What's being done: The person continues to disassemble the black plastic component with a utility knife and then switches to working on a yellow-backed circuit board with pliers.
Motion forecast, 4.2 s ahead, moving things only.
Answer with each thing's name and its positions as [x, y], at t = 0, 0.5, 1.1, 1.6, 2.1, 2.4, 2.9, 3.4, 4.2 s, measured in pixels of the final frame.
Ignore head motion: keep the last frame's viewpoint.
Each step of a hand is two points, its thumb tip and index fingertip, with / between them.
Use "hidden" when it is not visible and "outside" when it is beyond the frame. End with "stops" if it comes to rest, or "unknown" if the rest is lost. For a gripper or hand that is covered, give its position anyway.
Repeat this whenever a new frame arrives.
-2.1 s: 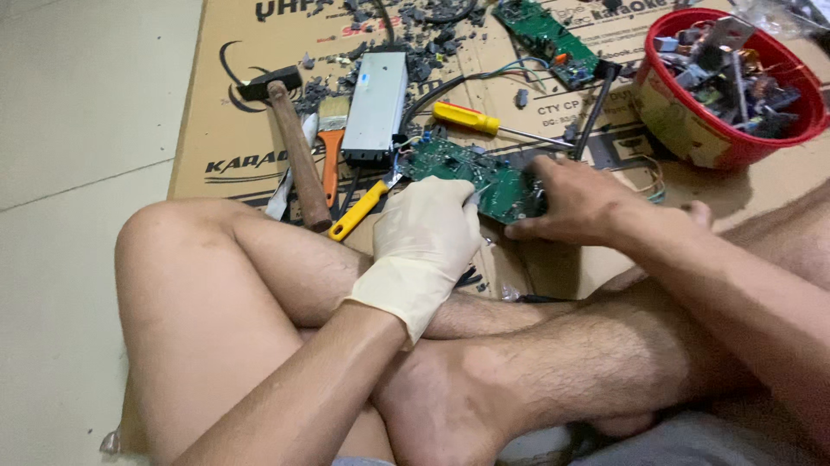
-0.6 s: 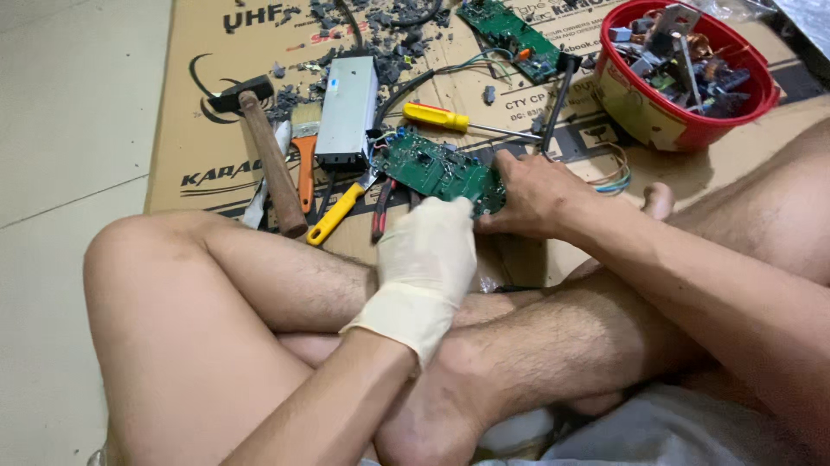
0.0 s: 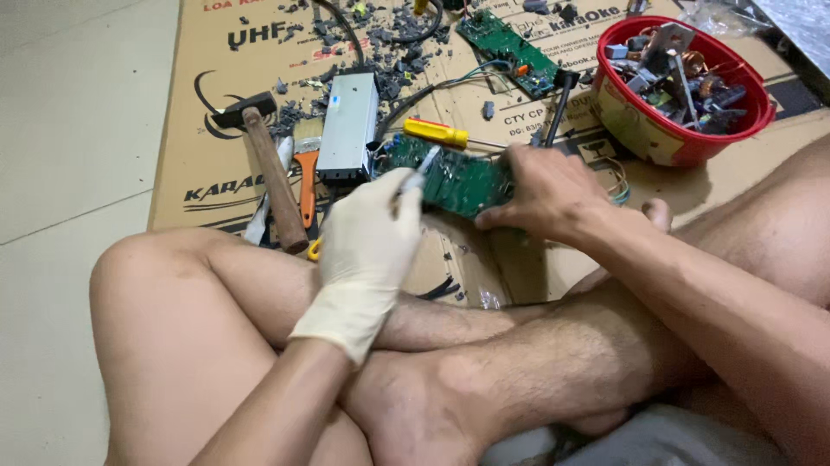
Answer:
green circuit board with black cable: [451, 179] [461, 142] [460, 142] [469, 99] [457, 115] [457, 137] [466, 130] [482, 107] [494, 99]
small amber-handled screwdriver: [418, 176] [403, 212] [410, 231] [406, 220] [441, 250] stops
orange-handled paintbrush: [307, 168] [307, 168] [307, 168] [307, 168] [307, 168] [307, 168] [307, 168] [302, 158] [302, 142]
yellow-handled knife: [315, 249] [315, 249] [315, 249] [315, 249] [315, 249] [374, 186] [371, 187] [372, 221] [372, 221]
left hand: [412, 185]/[416, 171] [405, 225]/[397, 202] [413, 235]/[410, 219] [401, 221]/[402, 217] [387, 217]/[392, 232] [371, 216]/[355, 213] [410, 229]/[413, 231] [341, 204]/[319, 184] [293, 172]/[298, 185]
right hand: [477, 221]/[507, 173] [494, 161]/[532, 160] [504, 207]/[522, 165] [534, 75]/[540, 90] [503, 116]/[500, 112] [543, 159]/[565, 184] [520, 143]/[518, 156] [547, 118]/[556, 118] [549, 120]/[551, 111]

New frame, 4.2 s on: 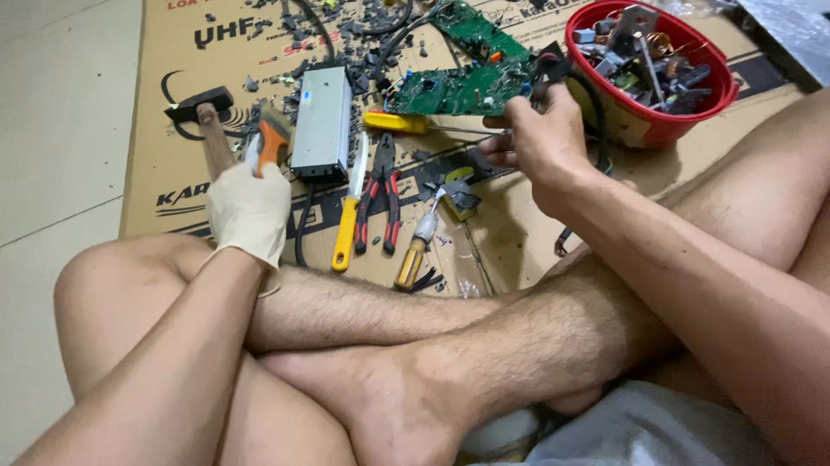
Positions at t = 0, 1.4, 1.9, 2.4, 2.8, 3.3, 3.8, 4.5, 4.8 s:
green circuit board with black cable: [460, 88] [452, 134] [466, 131] [441, 131] [447, 132] [451, 144] [460, 139] [449, 144] [451, 130]
orange-handled paintbrush: [270, 140] [396, 104] [426, 99] [301, 161] [351, 153] [399, 116] [429, 107] [392, 137] [356, 141]
left hand: [263, 171]/[270, 184] [388, 83]/[408, 96] [426, 68]/[459, 100] [311, 145]/[317, 136] [347, 132]/[359, 162] [391, 89]/[415, 118] [429, 72]/[455, 105] [384, 108]/[402, 137] [391, 113]/[413, 126]
right hand: [515, 106]/[518, 97] [524, 89]/[511, 89] [518, 95]/[505, 107] [519, 97]/[513, 88] [528, 106]/[513, 116] [524, 106]/[515, 109] [528, 103]/[520, 117] [514, 100]/[511, 102] [507, 111]/[511, 102]

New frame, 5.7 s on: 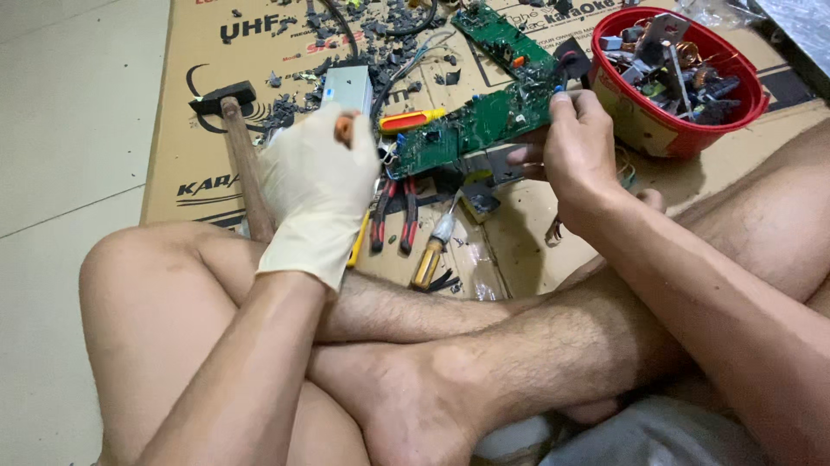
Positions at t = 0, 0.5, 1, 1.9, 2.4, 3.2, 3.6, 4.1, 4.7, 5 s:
green circuit board with black cable: [477, 127] [476, 121] [479, 118] [477, 119] [472, 131] [462, 62] [413, 123] [401, 128] [362, 79] outside
orange-handled paintbrush: [345, 128] [371, 121] [401, 117] [468, 68] [446, 104] [315, 134] [322, 137] [327, 138] [322, 132] [318, 124]
left hand: [357, 116]/[359, 137] [394, 121]/[396, 139] [402, 108]/[408, 122] [461, 45]/[473, 76] [391, 87]/[379, 104] [258, 152]/[284, 150] [263, 156]/[297, 161] [270, 158]/[303, 166] [269, 152]/[290, 153] [269, 148]/[290, 149]
right hand: [563, 96]/[546, 102] [556, 104]/[540, 106] [556, 104]/[533, 102] [540, 97]/[530, 113] [559, 92]/[545, 90] [562, 24]/[546, 49] [504, 124]/[510, 140] [451, 150]/[460, 135] [390, 87]/[394, 115] [412, 1]/[400, 22]

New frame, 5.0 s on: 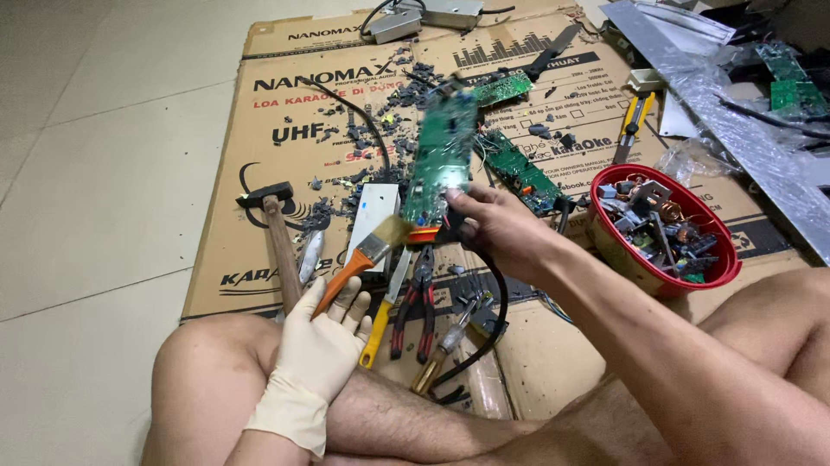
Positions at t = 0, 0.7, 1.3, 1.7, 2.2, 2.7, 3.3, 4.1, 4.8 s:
green circuit board with black cable: [441, 155] [490, 122] [487, 155] outside hidden hidden hidden hidden hidden
orange-handled paintbrush: [363, 259] [363, 260] [371, 252] [369, 252] [377, 281] [377, 313] [386, 312] [384, 314] [347, 342]
black plastic component with yellow tape: [485, 321] [485, 321] [485, 321] [485, 321] [485, 321] [483, 310] [495, 297] [492, 287] [489, 284]
left hand: [322, 279]/[338, 278] [328, 276]/[347, 280] [334, 280]/[358, 282] [334, 279]/[356, 283] [345, 273]/[365, 279] [351, 284]/[368, 289] [357, 283]/[371, 287] [365, 287]/[375, 284] [432, 312]/[423, 310]
right hand: [452, 193]/[440, 200] [454, 158]/[450, 166] [475, 181]/[484, 184] outside [504, 253]/[503, 245] [479, 334]/[481, 308] [493, 291]/[499, 279] [508, 284]/[504, 268] [498, 271]/[498, 270]

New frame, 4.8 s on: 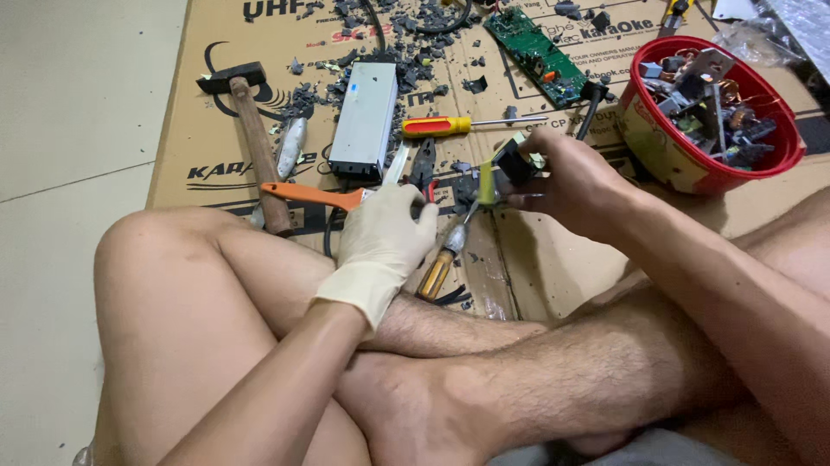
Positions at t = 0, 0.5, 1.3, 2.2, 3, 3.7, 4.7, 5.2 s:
yellow-handled knife: [393, 175] [393, 175] [393, 175] [406, 211] [481, 198] [478, 215] [469, 225] [440, 216]
black plastic component with yellow tape: [511, 168] [553, 146] [560, 154] [542, 177] [500, 213] [500, 208] [499, 208] [495, 218]
left hand: [439, 206]/[427, 208] [427, 224]/[416, 209] [453, 246]/[440, 249] [387, 215]/[373, 214] [445, 185]/[463, 207] [463, 191]/[473, 185] [466, 197]/[468, 185] [485, 214]/[447, 197]
right hand: [523, 152]/[521, 156] [558, 119]/[540, 144] [552, 128]/[539, 160] [536, 148]/[517, 175] [489, 184]/[483, 214] [492, 185]/[482, 211] [496, 187]/[485, 209] [492, 191]/[479, 216]

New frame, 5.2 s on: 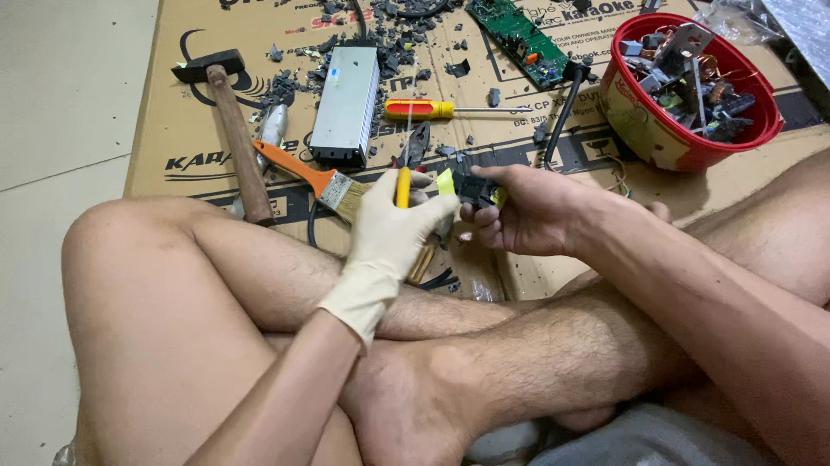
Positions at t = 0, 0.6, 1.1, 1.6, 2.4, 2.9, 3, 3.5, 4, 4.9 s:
yellow-handled knife: [405, 175] [382, 199] [395, 186] [411, 190] [429, 175] [434, 174] [434, 175] [436, 175] [440, 176] [424, 183]
black plastic component with yellow tape: [471, 189] [470, 197] [465, 223] [443, 249] stops
small yellow-taped piece: hidden [429, 183] [442, 200] [440, 196] [452, 198] [459, 202] [458, 202] [462, 204] [466, 198] [454, 196]
left hand: [464, 192]/[427, 177] [417, 195]/[415, 185] [444, 186]/[429, 193] [464, 203]/[448, 200] [460, 206]/[456, 191] [462, 209]/[461, 197] [463, 210]/[461, 196] [463, 209]/[460, 198] [463, 210]/[462, 199] [453, 216]/[450, 207]
right hand: [471, 169]/[460, 196] [465, 174]/[457, 202] [452, 197]/[462, 216] [450, 192]/[439, 183] [458, 195]/[450, 195] [463, 190]/[456, 200] [465, 187]/[456, 200] [469, 184]/[463, 203] [478, 179]/[470, 193] [551, 120]/[540, 121]

